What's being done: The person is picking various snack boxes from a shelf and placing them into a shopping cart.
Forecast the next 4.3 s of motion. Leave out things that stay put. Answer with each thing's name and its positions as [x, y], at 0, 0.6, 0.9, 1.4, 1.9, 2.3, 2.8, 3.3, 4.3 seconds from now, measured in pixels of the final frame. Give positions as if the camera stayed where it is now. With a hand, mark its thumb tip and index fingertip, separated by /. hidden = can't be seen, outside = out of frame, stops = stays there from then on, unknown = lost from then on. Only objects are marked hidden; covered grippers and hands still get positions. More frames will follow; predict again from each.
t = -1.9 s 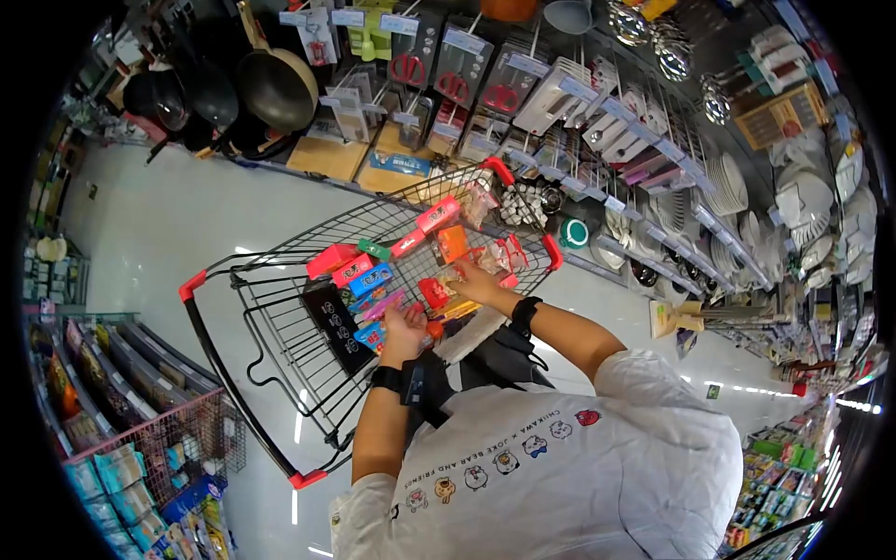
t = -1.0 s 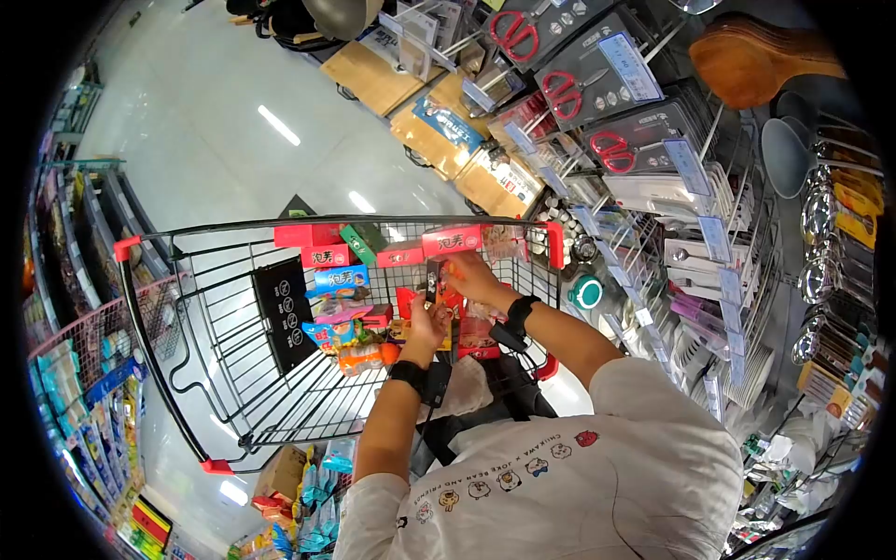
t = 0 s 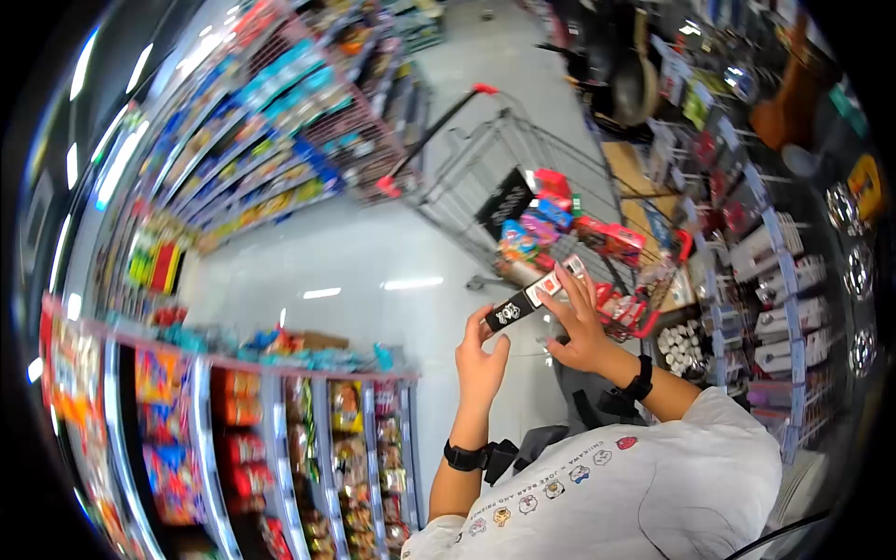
orange and black wafer roll box: [533, 294] [375, 504] [365, 520] outside outside outside outside outside outside
left hand: [502, 336]/[491, 309] [386, 504]/[327, 501] [396, 526]/[347, 514] outside outside outside outside outside outside
right hand: [545, 339]/[539, 294] [421, 474]/[387, 436] [387, 486]/[349, 442] [359, 538]/[325, 517] [358, 558]/[319, 541] outside outside outside outside

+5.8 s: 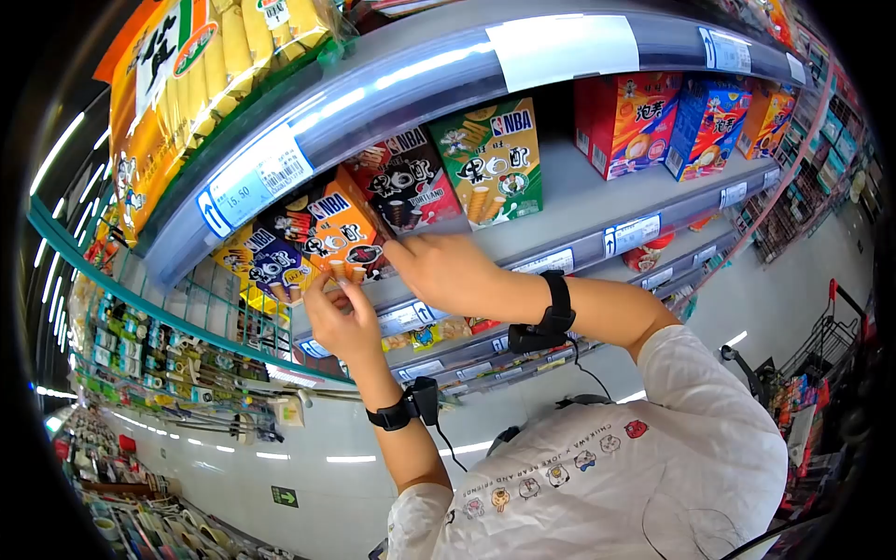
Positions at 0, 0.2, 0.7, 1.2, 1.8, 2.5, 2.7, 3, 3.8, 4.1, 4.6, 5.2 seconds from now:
left hand: [343, 280]/[328, 275] [341, 278]/[331, 272] [342, 282]/[333, 275] [346, 280]/[338, 272] [349, 311]/[318, 299] [730, 351]/[730, 354] [753, 396]/[751, 401] [770, 428]/[763, 435] [833, 382]/[824, 394] [835, 400]/[825, 412] [820, 444]/[810, 446] [815, 446]/[805, 448]
right hand: [409, 268]/[403, 252] [399, 279]/[403, 255] [394, 289]/[396, 242] [389, 287]/[394, 233] [411, 306]/[400, 272] [776, 397]/[767, 387] [784, 447]/[776, 434] [777, 475]/[766, 462] [832, 424]/[822, 421] [831, 446]/[822, 443] [807, 468]/[808, 474] [797, 473]/[802, 471]

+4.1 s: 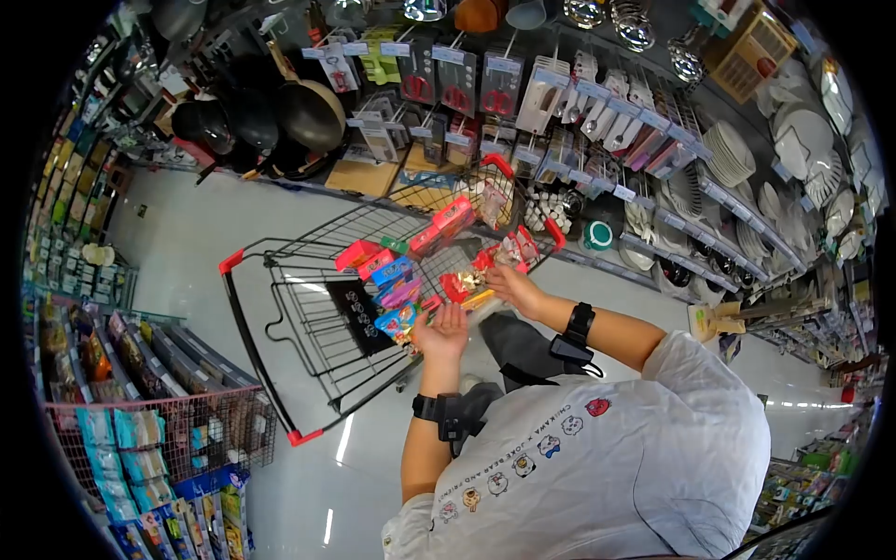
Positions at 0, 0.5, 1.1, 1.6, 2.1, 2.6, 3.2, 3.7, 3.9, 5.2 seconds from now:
pink cream puff box: [451, 216] [452, 213] [454, 228] [442, 245] [520, 428] [635, 555] [650, 559] outside outside [705, 549]
left hand: [422, 309]/[441, 302] [434, 225]/[439, 233] [433, 224]/[438, 233] [450, 257]/[426, 248] [537, 454]/[510, 460] outside outside outside outside [728, 538]/[737, 555]
right hand: [496, 262]/[486, 271] [467, 212]/[463, 195] [472, 216]/[459, 206] [457, 219]/[439, 206] [520, 420]/[478, 424] outside outside outside outside [717, 533]/outside

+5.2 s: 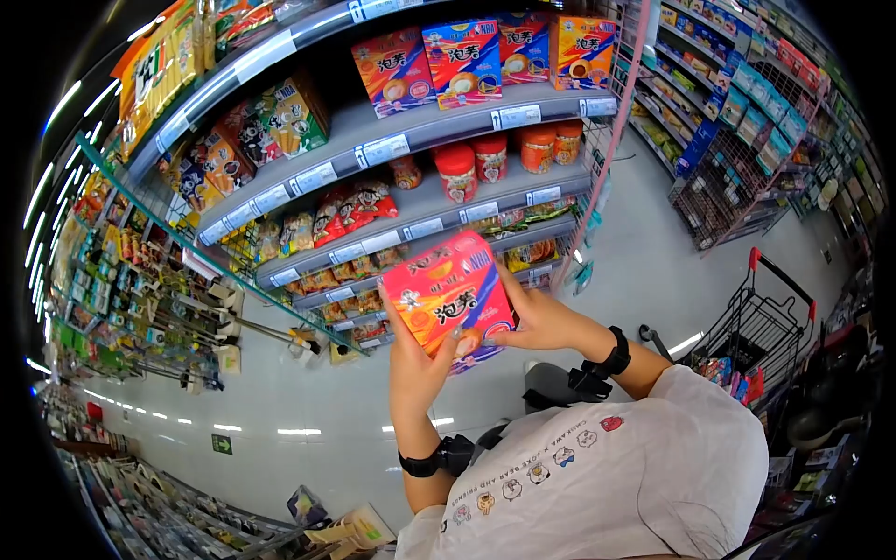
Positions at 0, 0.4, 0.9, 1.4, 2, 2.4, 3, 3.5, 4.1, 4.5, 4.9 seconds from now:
pink cream puff box: [451, 302] [453, 216] [408, 142] [349, 136] [338, 126] [344, 124] [345, 117] [330, 105] [329, 100] [332, 103] [336, 102]
left hand: [454, 332]/[380, 290] [444, 242]/[394, 198] [380, 157]/[334, 154] [331, 166]/[302, 155] [308, 136]/[298, 128] [328, 120]/[312, 100] [310, 110]/[307, 99] [310, 132]/[292, 124] [311, 131]/[293, 116] [311, 138]/[298, 118] [314, 142]/[300, 119]
right hand: [493, 341]/[496, 257] [461, 229]/[458, 170] [413, 134]/[413, 90] [360, 120]/[362, 79] [362, 132]/[367, 83] [362, 125]/[366, 84] [367, 129]/[374, 90] [354, 125]/[368, 93] stops

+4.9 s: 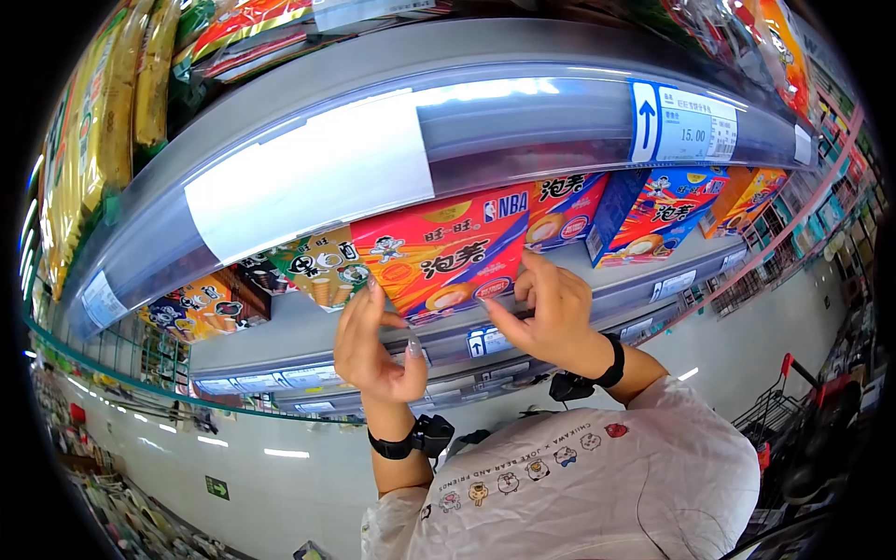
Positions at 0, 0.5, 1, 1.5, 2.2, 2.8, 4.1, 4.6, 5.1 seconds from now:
pink cream puff box: [445, 252] [463, 249] [445, 242] [464, 238] [464, 232] [464, 230] [461, 223] [455, 239] [447, 242]
pink cream puff box: [563, 207] [563, 207] [563, 207] [554, 200] [563, 203] [566, 200] [571, 215] [559, 230] [559, 230]
blue cream puff box: [658, 214] [658, 214] [658, 214] [658, 214] [658, 214] [658, 214] [649, 222] [643, 253] [643, 253]
left hand: [409, 341]/[370, 284] [426, 328]/[382, 273] [441, 296]/[410, 258] [477, 292]/[453, 217] [475, 279]/[443, 191] [483, 278]/[448, 185] [490, 238]/[426, 169] [479, 245]/[429, 182] [400, 172]/[371, 171]
right hand: [488, 300]/[518, 254] [495, 298]/[527, 257] [537, 287]/[566, 217] [555, 224]/[542, 132] [555, 210]/[527, 129] [577, 202]/[549, 119] [603, 208]/[572, 127] [494, 242]/[444, 163] [480, 203]/[454, 146]

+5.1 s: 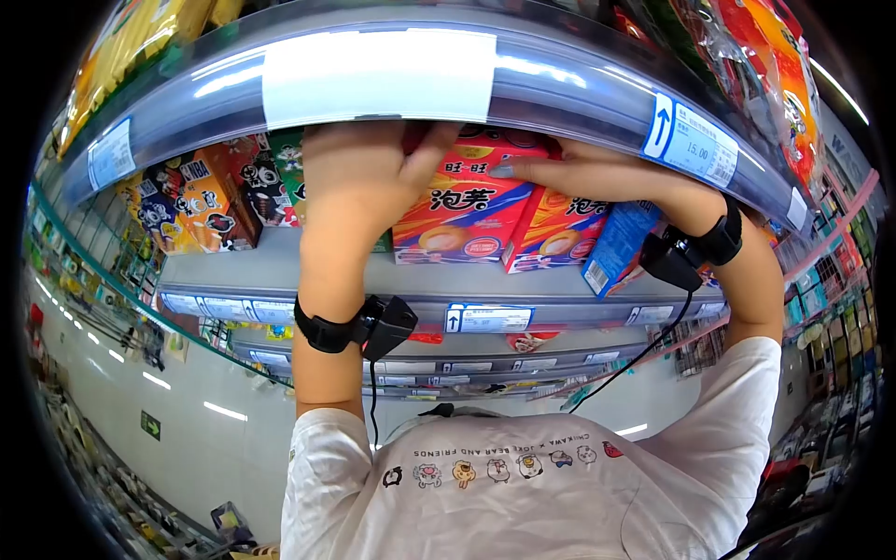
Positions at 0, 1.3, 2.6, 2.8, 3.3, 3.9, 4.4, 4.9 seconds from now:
pink cream puff box: [462, 200] [466, 179] [471, 183] [464, 178] [462, 180] [465, 174] stops
left hand: [441, 124]/[411, 120] [442, 151]/[405, 101] [422, 155]/[395, 64] [425, 157]/[391, 65] [429, 157]/[398, 66] [426, 151]/[395, 82] [413, 144]/[393, 74] [412, 142]/[389, 86]
right hand: [503, 170]/[492, 120] [462, 126]/[452, 85] [441, 110]/[436, 72] [443, 102]/[438, 66] [437, 98]/[432, 64] [447, 99]/[443, 68] [445, 104]/[442, 72] [440, 99]/[436, 69]

